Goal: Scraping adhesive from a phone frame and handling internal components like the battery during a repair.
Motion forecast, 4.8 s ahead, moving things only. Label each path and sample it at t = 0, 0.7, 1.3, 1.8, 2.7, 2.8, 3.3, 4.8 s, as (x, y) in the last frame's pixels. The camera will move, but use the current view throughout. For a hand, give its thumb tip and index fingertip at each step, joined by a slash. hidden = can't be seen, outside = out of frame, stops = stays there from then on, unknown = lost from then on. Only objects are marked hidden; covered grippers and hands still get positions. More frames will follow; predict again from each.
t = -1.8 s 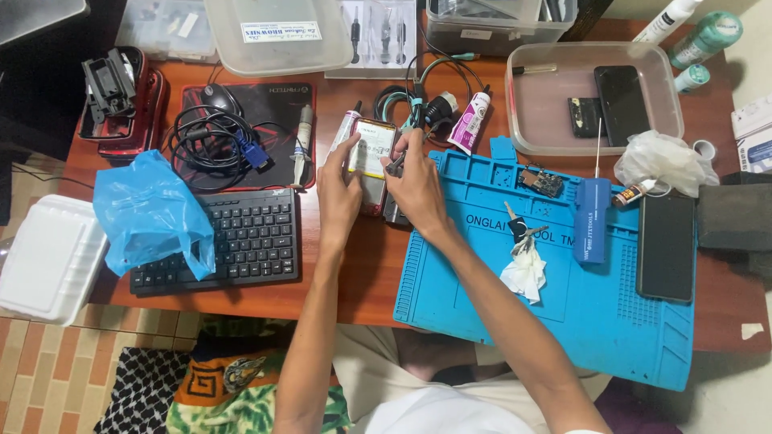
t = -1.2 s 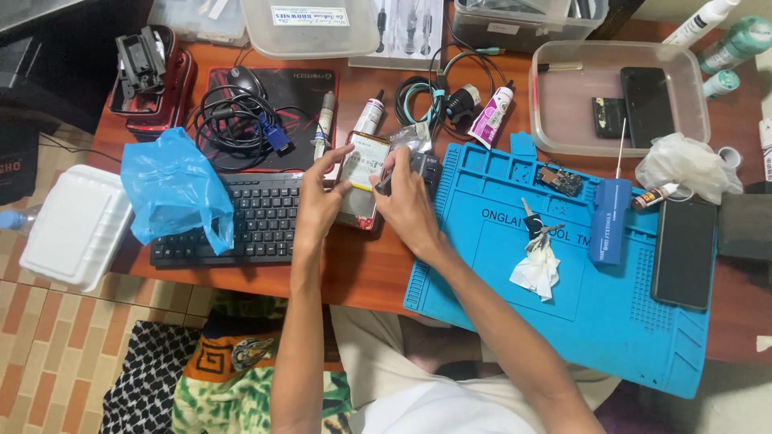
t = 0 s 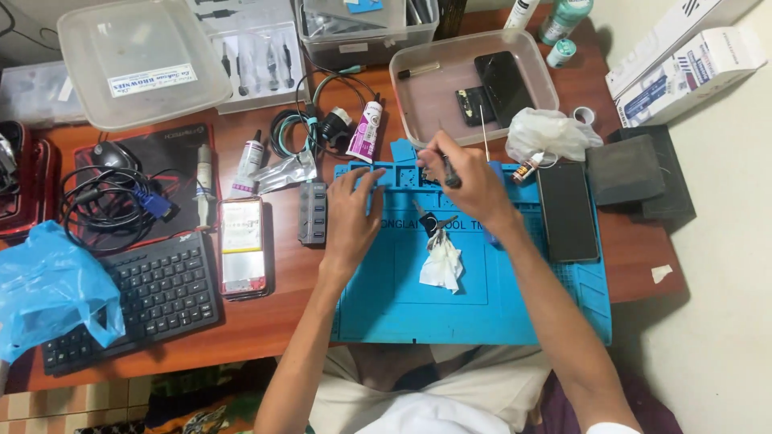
small phone circuit board: (431, 177) (452, 177) (289, 204) (244, 225) stops
black precision screwdriver: (449, 171) (513, 163) (304, 185) (265, 207) (547, 155) (539, 140) (544, 61) (497, 140)
dark blue smartphone: (504, 87) (504, 87) (504, 87) (504, 87) (504, 87) (504, 87) (498, 75) (395, 147)
left hand: (380, 188)/(387, 172) (433, 178)/(444, 166) (271, 220)/(267, 199) (228, 241)/(229, 215) (455, 163)/(456, 162) (478, 130)/(480, 131) (496, 67)/(485, 68) (390, 147)/(385, 121)
right hand: (413, 156)/(426, 166) (491, 138)/(483, 154) (285, 192)/(291, 175) (242, 208)/(249, 200) (518, 125)/(528, 146) (507, 116)/(521, 136) (521, 87)/(529, 60) (485, 144)/(475, 126)

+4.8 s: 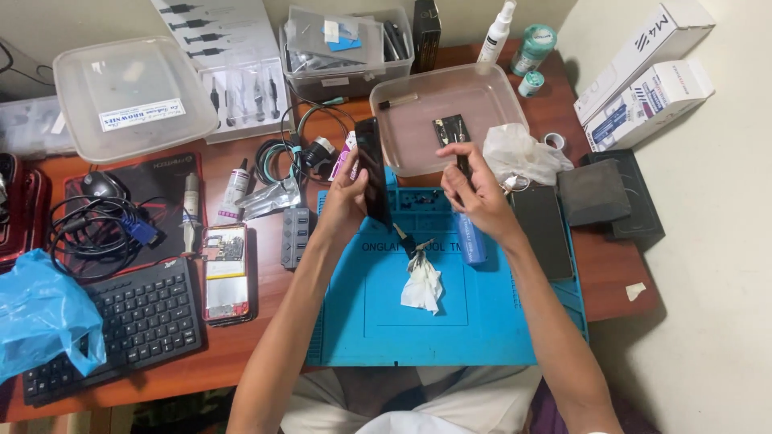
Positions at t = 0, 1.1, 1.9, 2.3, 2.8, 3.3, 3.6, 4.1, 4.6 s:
black precision screwdriver: (463, 165) (435, 228) (430, 220) (422, 231) (416, 218) (409, 120) (404, 132) (407, 179) (384, 232)
dark blue smartphone: (373, 172) (358, 205) (355, 205) (347, 201) (337, 198) (344, 197) (350, 200) (347, 198) (334, 190)
bunch of keys: (409, 245) (409, 245) (409, 245) (405, 244) (406, 227) (402, 134) (402, 146) stops
left hand: (367, 173)/(363, 148) (330, 181)/(385, 175) (325, 179)/(382, 172) (315, 178)/(373, 167) (302, 178)/(358, 162) (310, 172)/(370, 175) (317, 172)/(372, 175) (315, 172)/(366, 173) (291, 173)/(350, 166)
right hand: (451, 170)/(442, 153) (432, 235)/(440, 235) (428, 226)/(438, 223) (413, 234)/(419, 230) (398, 235)/(413, 230) (398, 144)/(413, 141) (398, 157)/(415, 151) (405, 181)/(404, 164) (380, 240)/(377, 225)

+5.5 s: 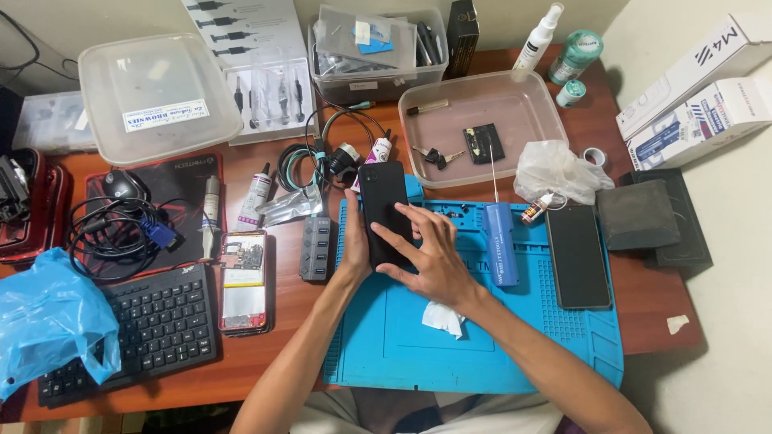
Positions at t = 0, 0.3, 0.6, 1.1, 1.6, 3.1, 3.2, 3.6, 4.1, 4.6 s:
dark blue smartphone: (386, 215) (390, 218) (390, 219) (348, 203) (360, 209) (401, 189) (407, 192) (411, 184) (388, 194) (389, 199)
left hand: (345, 188)/(393, 187) (349, 188)/(397, 185) (355, 188)/(397, 190) (308, 190)/(364, 180) (319, 190)/(377, 185) unknown
right hand: (378, 267)/(374, 229) (383, 255)/(377, 231) (382, 250)/(379, 234) (420, 216)/(417, 213) (423, 216)/(422, 215) (422, 226)/(418, 192) (422, 225)/(419, 192) (413, 231)/(423, 190) (411, 241)/(402, 207) (405, 245)/(406, 208)

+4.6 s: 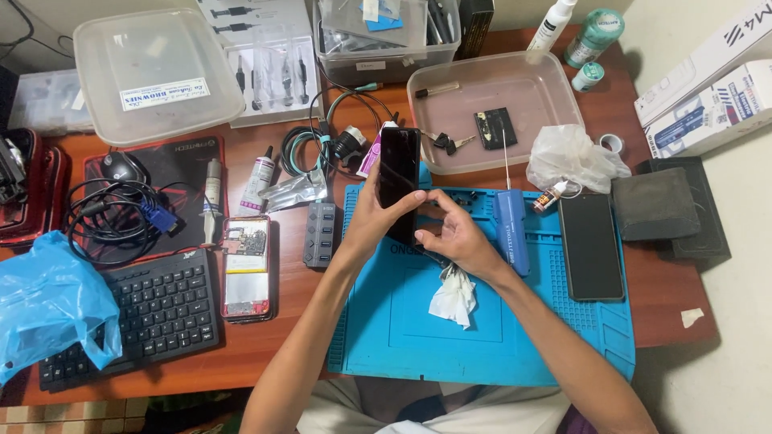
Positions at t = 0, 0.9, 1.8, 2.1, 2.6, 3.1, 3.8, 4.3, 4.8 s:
dark blue smartphone: (398, 184) (414, 191) (425, 190) (425, 197) (434, 159) (379, 183) (375, 188) (374, 185) (374, 180)
left hand: (428, 194)/(393, 143) (406, 182)/(396, 142) (426, 225)/(408, 155) (410, 235)/(416, 156) (403, 179)/(349, 137) (383, 169)/(347, 149) (388, 170)/(329, 148) (396, 173)/(326, 132) (397, 178)/(332, 121)
right hand: (414, 232)/(415, 194) (427, 212)/(423, 195) (459, 190)/(454, 173) (451, 203)/(444, 175) (456, 195)/(469, 164) (417, 228)/(413, 196) (423, 211)/(413, 198) (422, 218)/(414, 210) (416, 224)/(413, 218)

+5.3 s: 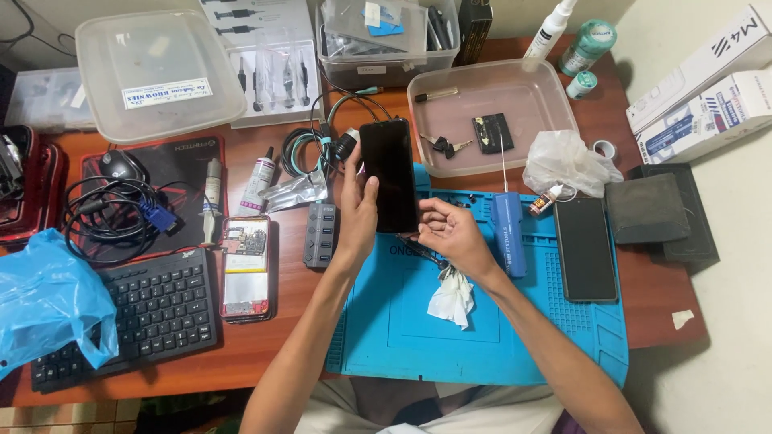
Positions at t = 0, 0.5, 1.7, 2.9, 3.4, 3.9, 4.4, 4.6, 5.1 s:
dark blue smartphone: (388, 176) (412, 197) (384, 176) (382, 175) (379, 184) (388, 186) (398, 176) (401, 182) (405, 186)
left hand: (372, 176)/(358, 136) (389, 192)/(388, 142) (405, 178)/(354, 143) (394, 176)/(354, 146) (371, 170)/(393, 173) (388, 172)/(376, 160) (417, 195)/(371, 142) (424, 217)/(374, 142) (425, 216)/(372, 140)
right hand: (417, 228)/(414, 209) (427, 212)/(430, 188) (417, 229)/(410, 204) (417, 228)/(407, 203) (416, 231)/(404, 211) (429, 226)/(414, 204) (424, 228)/(418, 190) (419, 238)/(417, 197) (425, 234)/(420, 197)

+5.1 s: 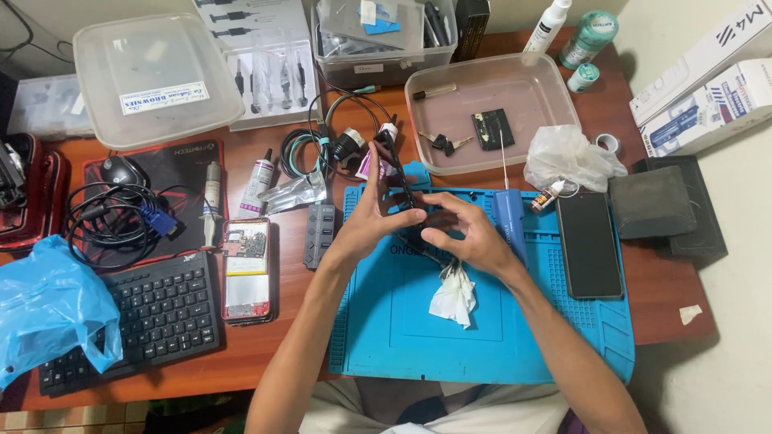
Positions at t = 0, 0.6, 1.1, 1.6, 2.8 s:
dark blue smartphone: (401, 183) (417, 186) (419, 188) (429, 192) (391, 177)
left hand: (421, 214)/(366, 138) (434, 231)/(392, 137) (434, 232)/(403, 146) (435, 239)/(411, 154) (409, 194)/(365, 136)
right hand: (421, 232)/(417, 195) (442, 210)/(441, 191) (430, 206)/(427, 192) (449, 194)/(451, 158) (409, 231)/(409, 186)

